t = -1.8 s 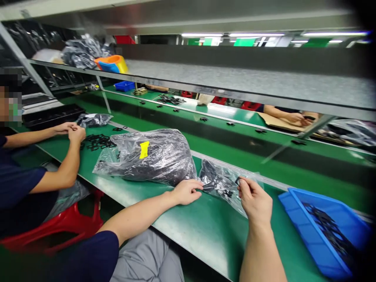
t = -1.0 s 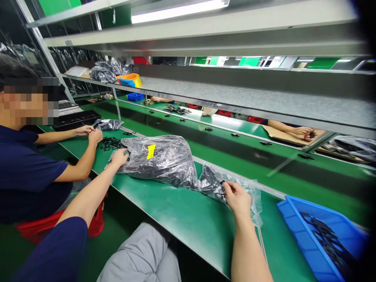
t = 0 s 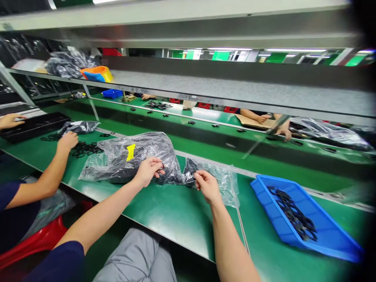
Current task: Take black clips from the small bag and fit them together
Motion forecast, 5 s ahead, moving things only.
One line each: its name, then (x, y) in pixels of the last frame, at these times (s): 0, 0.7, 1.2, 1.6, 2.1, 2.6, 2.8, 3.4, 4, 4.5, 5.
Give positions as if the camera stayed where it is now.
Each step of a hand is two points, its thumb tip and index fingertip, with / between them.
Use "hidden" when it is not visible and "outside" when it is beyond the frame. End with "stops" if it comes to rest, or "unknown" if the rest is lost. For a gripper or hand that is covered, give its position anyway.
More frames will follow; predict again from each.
small black plastic clip: (194, 174) (190, 174) (186, 178) stops
black plastic ring frame: (160, 171) (184, 178) (182, 178) (184, 182) (183, 181) stops
left hand: (164, 164)/(161, 162) (183, 176)/(181, 173) (184, 177)/(184, 175) (185, 179)/(184, 177) (185, 179)/(183, 177) (182, 172)/(183, 174) (184, 177)/(183, 172) (185, 179)/(184, 175) stops
right hand: (194, 173)/(195, 175) (191, 173)/(192, 177) (187, 177)/(188, 179) (186, 179)/(188, 179) (189, 176)/(187, 177) (191, 173)/(191, 176) (189, 175)/(189, 175) stops

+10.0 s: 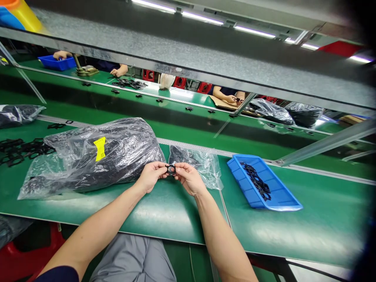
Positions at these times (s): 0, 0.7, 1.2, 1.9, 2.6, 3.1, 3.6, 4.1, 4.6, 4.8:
right hand: (176, 170)/(176, 166) (174, 170)/(177, 165) (174, 171)/(177, 164) (173, 170)/(178, 165) (172, 171)/(172, 166) (169, 171)/(171, 170) stops

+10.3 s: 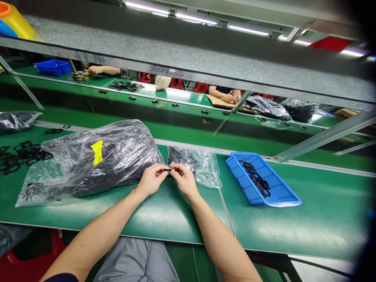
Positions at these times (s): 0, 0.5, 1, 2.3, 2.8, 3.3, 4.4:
small black plastic clip: (169, 170) (167, 169) (167, 169) (169, 169) (170, 169) (239, 157) hidden
black plastic ring frame: (167, 171) (166, 170) (166, 170) (168, 170) (169, 168) (238, 157) hidden
right hand: (170, 171)/(170, 168) (169, 173)/(167, 170) (169, 173)/(167, 171) (171, 168)/(173, 167) (171, 169)/(172, 169) (240, 156)/(239, 160) (191, 169)/(188, 167)

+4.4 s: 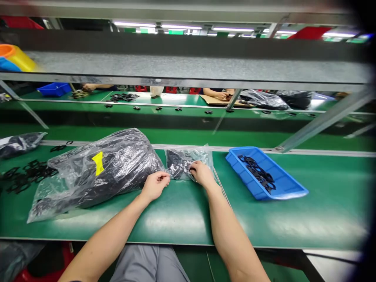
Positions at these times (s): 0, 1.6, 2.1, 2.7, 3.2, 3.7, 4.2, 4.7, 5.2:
small black plastic clip: hidden (199, 162) (199, 161) (191, 159) (177, 170) (176, 167) (170, 172) stops
black plastic ring frame: hidden hidden (68, 186) (78, 159) (162, 164) (165, 171) (167, 173) stops
left hand: (170, 178)/(171, 176) (91, 176)/(94, 172) (68, 179)/(68, 180) (79, 163)/(73, 159) (162, 163)/(161, 158) (165, 169)/(164, 165) (167, 171)/(166, 168) (168, 172)/(167, 169) (168, 173)/(167, 171)
right hand: (191, 170)/(188, 169) (200, 157)/(199, 158) (201, 156)/(200, 157) (192, 160)/(191, 156) (179, 169)/(177, 169) (179, 167)/(177, 165) (171, 172)/(172, 170) stops

